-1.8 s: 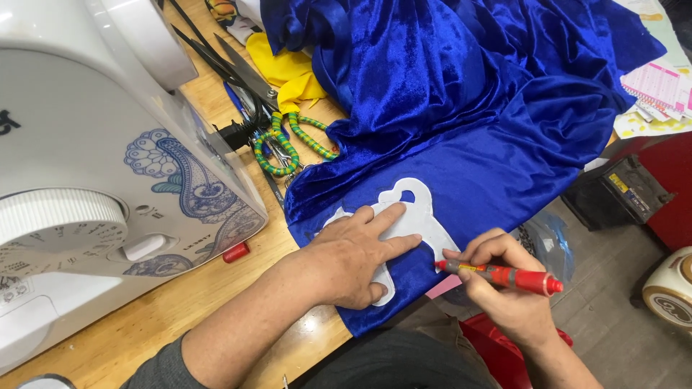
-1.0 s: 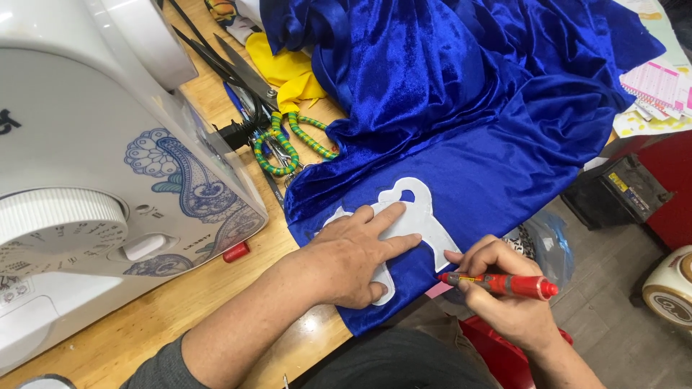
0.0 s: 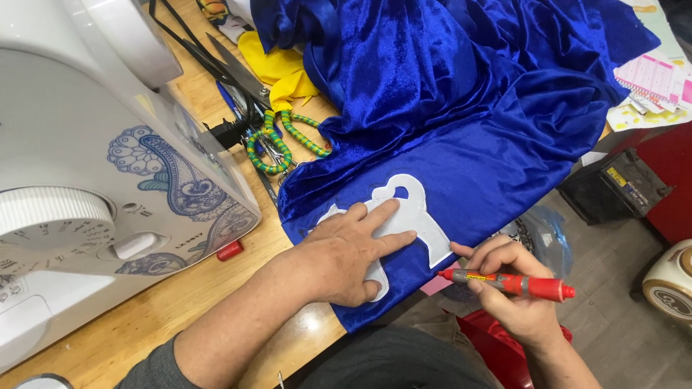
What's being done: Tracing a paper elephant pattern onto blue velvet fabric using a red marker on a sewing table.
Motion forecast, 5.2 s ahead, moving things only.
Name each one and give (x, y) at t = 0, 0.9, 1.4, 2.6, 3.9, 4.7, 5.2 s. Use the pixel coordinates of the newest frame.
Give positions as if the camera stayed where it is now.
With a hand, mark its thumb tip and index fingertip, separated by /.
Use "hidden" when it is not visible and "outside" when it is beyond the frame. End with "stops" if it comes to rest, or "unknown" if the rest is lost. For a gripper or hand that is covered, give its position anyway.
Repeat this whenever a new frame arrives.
red marker: (506, 283) (478, 313) (500, 298) (514, 275) (492, 191) (457, 186) (453, 187)
left hand: (375, 288)/(415, 237) (372, 286)/(411, 236) (381, 283)/(428, 250) (380, 282)/(430, 241) (400, 294)/(410, 226) (407, 295)/(399, 214) (402, 296)/(399, 218)
right hand: (469, 278)/(481, 277) (440, 308)/(453, 311) (465, 291)/(477, 286) (480, 267)/(494, 262) (458, 191)/(476, 178) (428, 188)/(442, 183) (425, 190)/(437, 185)

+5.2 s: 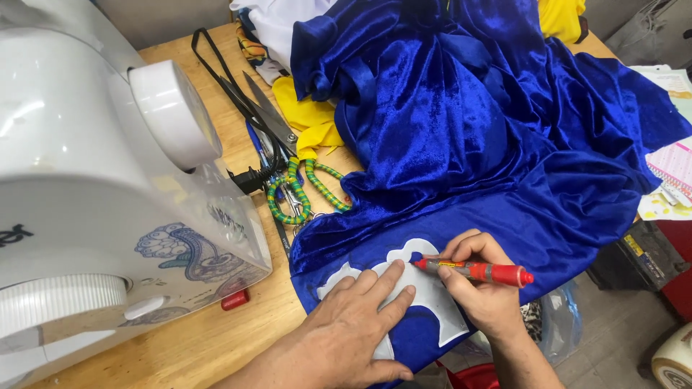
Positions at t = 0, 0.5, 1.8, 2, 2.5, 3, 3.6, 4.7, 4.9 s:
left hand: (407, 378)/(412, 290) (405, 379)/(411, 290) (405, 377)/(411, 291) (405, 377)/(412, 291) (404, 378)/(412, 292) (411, 376)/(410, 298) (414, 374)/(408, 305) (415, 375)/(418, 291) (415, 377)/(418, 291)

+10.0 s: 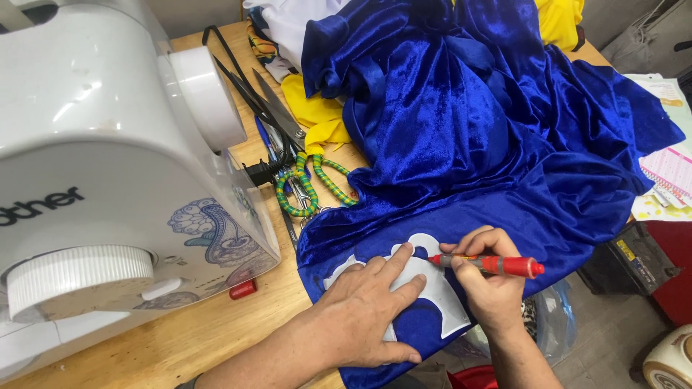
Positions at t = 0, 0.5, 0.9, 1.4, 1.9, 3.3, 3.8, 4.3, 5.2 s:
red marker: (486, 264) (509, 259) stops
left hand: (416, 362)/(422, 281) (414, 360)/(421, 280) (413, 358)/(409, 284) (410, 359)/(406, 285) (409, 358)/(406, 286) (408, 356)/(407, 285) (408, 356)/(406, 285) (408, 355)/(405, 285) (404, 350)/(407, 284)
right hand: (457, 257)/(469, 258) (485, 252)/(497, 251) stops

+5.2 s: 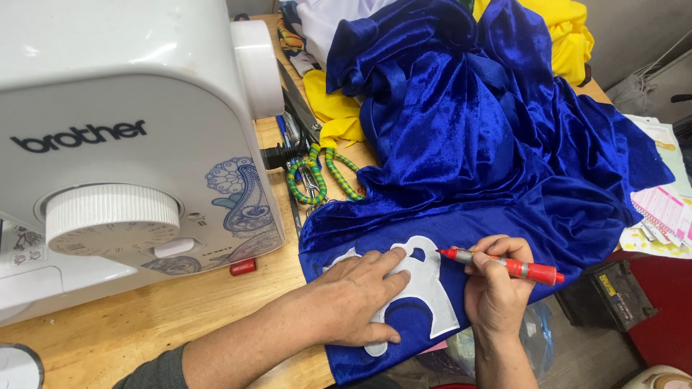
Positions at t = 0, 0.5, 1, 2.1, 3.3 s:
red marker: (502, 265) (503, 265) (502, 265) (507, 263) (492, 252)
left hand: (395, 342)/(404, 280) (392, 336)/(406, 279) (393, 332)/(405, 279) (391, 293)/(406, 274) (392, 298)/(410, 248)
right hand: (479, 258)/(492, 257) (479, 259)/(491, 257) (480, 258)/(491, 257) (485, 254)/(499, 251) (467, 242)/(473, 233)

